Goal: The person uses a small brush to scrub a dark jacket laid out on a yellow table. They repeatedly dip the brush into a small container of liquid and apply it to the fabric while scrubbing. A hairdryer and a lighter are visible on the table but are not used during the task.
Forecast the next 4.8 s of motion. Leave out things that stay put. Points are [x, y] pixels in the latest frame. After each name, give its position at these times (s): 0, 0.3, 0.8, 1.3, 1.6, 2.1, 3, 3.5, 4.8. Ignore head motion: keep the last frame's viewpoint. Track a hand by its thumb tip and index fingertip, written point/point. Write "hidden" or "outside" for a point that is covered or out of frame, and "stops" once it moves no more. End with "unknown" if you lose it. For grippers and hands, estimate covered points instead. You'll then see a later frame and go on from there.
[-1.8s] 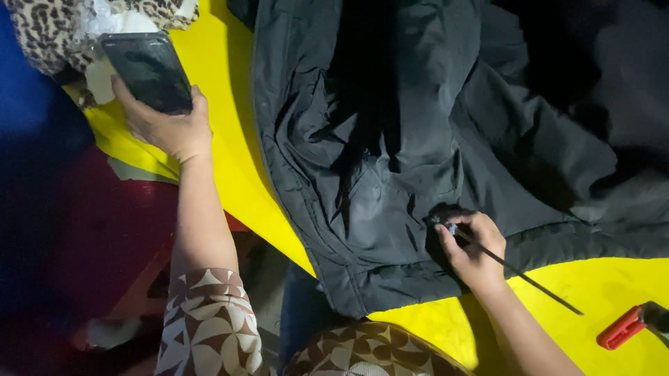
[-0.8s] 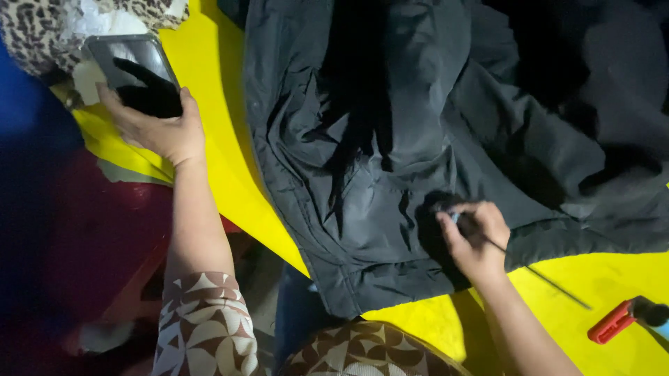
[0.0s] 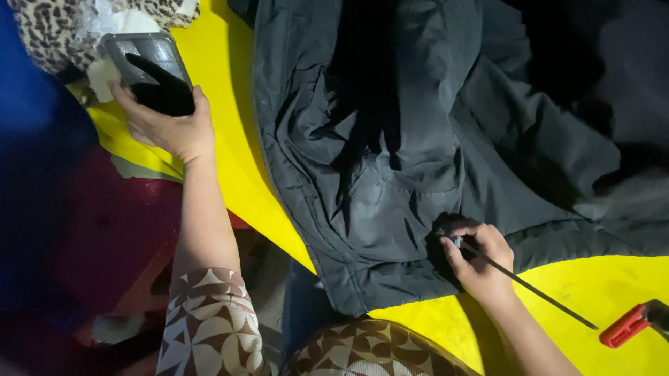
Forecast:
smartphone in a dark case: [152, 76] [154, 75] [160, 71] [160, 71] [159, 71] [161, 60] [162, 57] [180, 80] [180, 80]
thin long-handled brush: [516, 279] [524, 263] [520, 264] [526, 255] [515, 272] [520, 280] [501, 246] [526, 238] [527, 270]
left hand: [196, 90]/[114, 85] [196, 88]/[122, 81] [200, 81]/[120, 81] [201, 80]/[125, 80] [200, 80]/[124, 78] [192, 68]/[117, 51] [205, 42]/[140, 12] [447, 223]/[463, 206] [439, 210]/[455, 187]
right hand: [443, 240]/[453, 235] [442, 224]/[451, 222] [441, 231]/[451, 228] [441, 230]/[450, 226] [439, 235]/[451, 234] [443, 241]/[453, 241] [433, 219]/[445, 219] [455, 212]/[460, 208] [456, 231]/[465, 226]

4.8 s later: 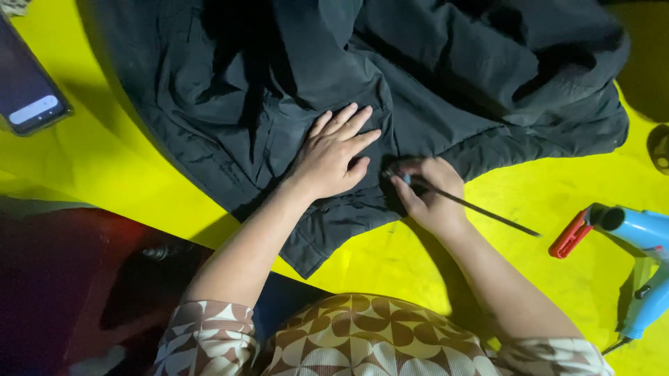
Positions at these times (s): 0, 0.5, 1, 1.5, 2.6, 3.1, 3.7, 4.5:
smartphone in a dark case: [21, 79] [21, 79] [21, 79] outside outside [22, 50] stops
thin long-handled brush: [462, 203] [452, 186] [416, 140] [406, 138] [449, 141] [446, 142] [424, 148] [429, 140]
left hand: [367, 160]/[380, 132] [366, 160]/[369, 100] [326, 159]/[315, 124] [43, 60]/outside [38, 9]/[41, 9] [353, 149]/[370, 108] [355, 174]/[367, 103] [353, 172]/[361, 101]
right hand: [387, 178]/[394, 171] [380, 164]/[386, 156] [372, 133]/[380, 127] [381, 137]/[390, 135] [377, 133]/[386, 131] [368, 137]/[377, 126] [364, 145]/[368, 139] [366, 135]/[371, 125]

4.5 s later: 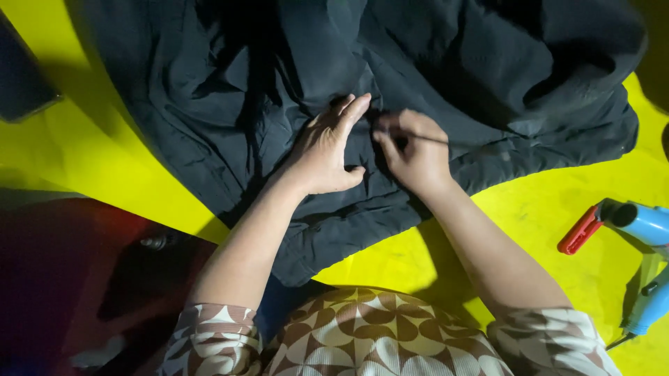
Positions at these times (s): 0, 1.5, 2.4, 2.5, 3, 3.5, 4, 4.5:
thin long-handled brush: [439, 141] [465, 152] [498, 228] [493, 227] [437, 136] [600, 60] outside outside
dark jacket: [353, 89] [353, 89] [353, 89] [353, 89] [332, 74] [331, 95] [334, 77] [334, 77]
left hand: [358, 172]/[368, 98] [364, 137]/[372, 107] [373, 146]/[376, 117] [374, 146]/[377, 118] [392, 140]/[407, 117] [330, 194]/[326, 173] [391, 203]/[389, 177] [278, 179]/[264, 156]
right hand: [373, 134]/[378, 124] [379, 181]/[383, 174] [417, 212]/[428, 201] [416, 214]/[427, 203] [412, 140]/[438, 91] [497, 67]/[525, 46] outside outside

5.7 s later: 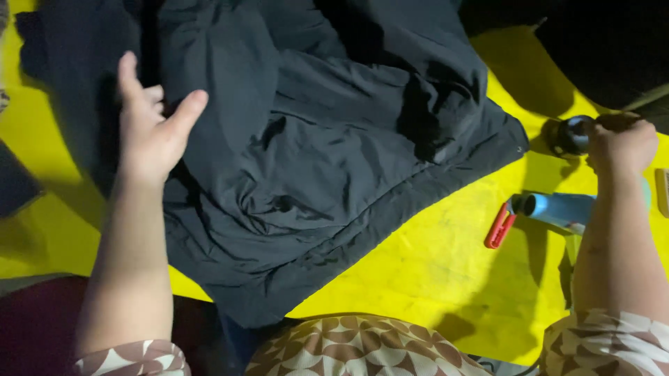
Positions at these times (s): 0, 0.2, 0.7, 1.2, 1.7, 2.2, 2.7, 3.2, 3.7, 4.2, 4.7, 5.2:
thin long-handled brush: [629, 108] [605, 126] [600, 131] [386, 136] [403, 140] [423, 145] [357, 167] [365, 162] [362, 152] [349, 102] [346, 96] [351, 103]
dark jacket: [282, 136] [282, 136] [275, 141] [266, 149] [257, 150] stops
left hand: [198, 97]/[130, 58] [208, 96]/[134, 52] [224, 80]/[200, 29] [101, 187]/[29, 160] [197, 191]/[201, 176] [317, 186]/[307, 134] [279, 222]/[267, 215] [274, 222]/[262, 216] [272, 221]/[264, 217] [269, 220]/[264, 220] stops
right hand: [584, 127]/[589, 121] [590, 131]/[592, 121] [613, 120]/[612, 122] [373, 119]/[371, 118] [409, 119]/[384, 121] [371, 148]/[380, 144] [302, 174]/[300, 178] [316, 155]/[321, 152] [312, 158]/[313, 153] [308, 150]/[318, 140] [308, 143]/[317, 133] [314, 143]/[325, 137]

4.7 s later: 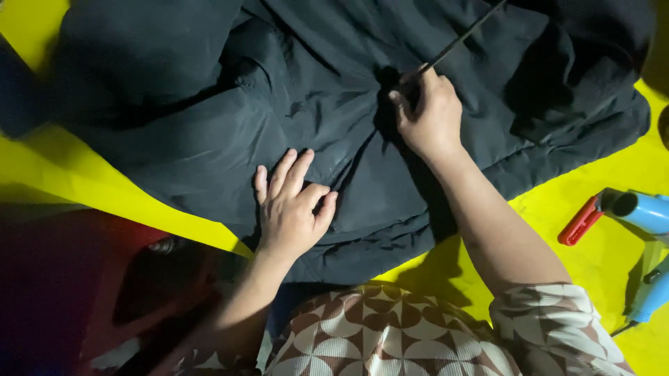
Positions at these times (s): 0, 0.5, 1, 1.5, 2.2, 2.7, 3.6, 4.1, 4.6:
thin long-handled brush: [454, 45] [456, 56] [446, 56] [448, 58] [430, 101] [456, 66] [441, 69] [427, 79] [425, 92]
right hand: [387, 102]/[402, 91] [393, 103]/[411, 97] [391, 109]/[405, 101] [395, 109]/[409, 99] [367, 143]/[376, 137] [382, 120]/[398, 116] [392, 112]/[406, 103] [384, 119]/[396, 111] [382, 124]/[392, 114]

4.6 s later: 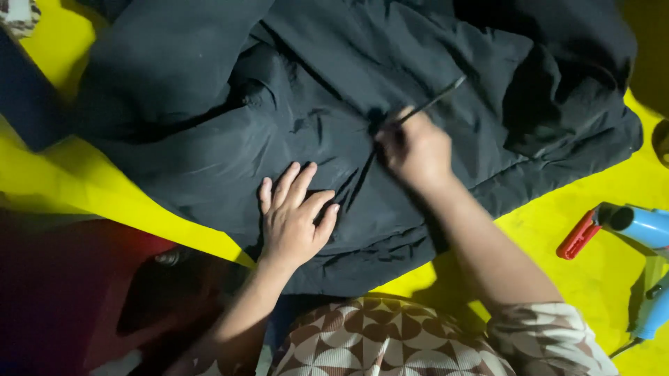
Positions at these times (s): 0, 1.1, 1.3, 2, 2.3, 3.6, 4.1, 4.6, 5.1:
thin long-handled brush: [421, 107] [532, 88] [376, 144] [404, 124] [354, 186] [398, 101] [414, 119] [401, 131] [425, 121]
left hand: [338, 204]/[330, 195] [352, 204]/[337, 163] [345, 212]/[328, 168] [348, 216]/[322, 155] [347, 218]/[324, 158] [347, 208]/[332, 170] [352, 225]/[322, 156] [351, 223]/[322, 154] [352, 225]/[330, 160]
right hand: [381, 137]/[391, 128] [430, 110]/[440, 110] [344, 178]/[353, 167] [364, 153]/[375, 143] [345, 173]/[353, 168] [380, 140]/[391, 128] [375, 149]/[383, 134] [369, 152]/[376, 143] [388, 137]/[399, 131]

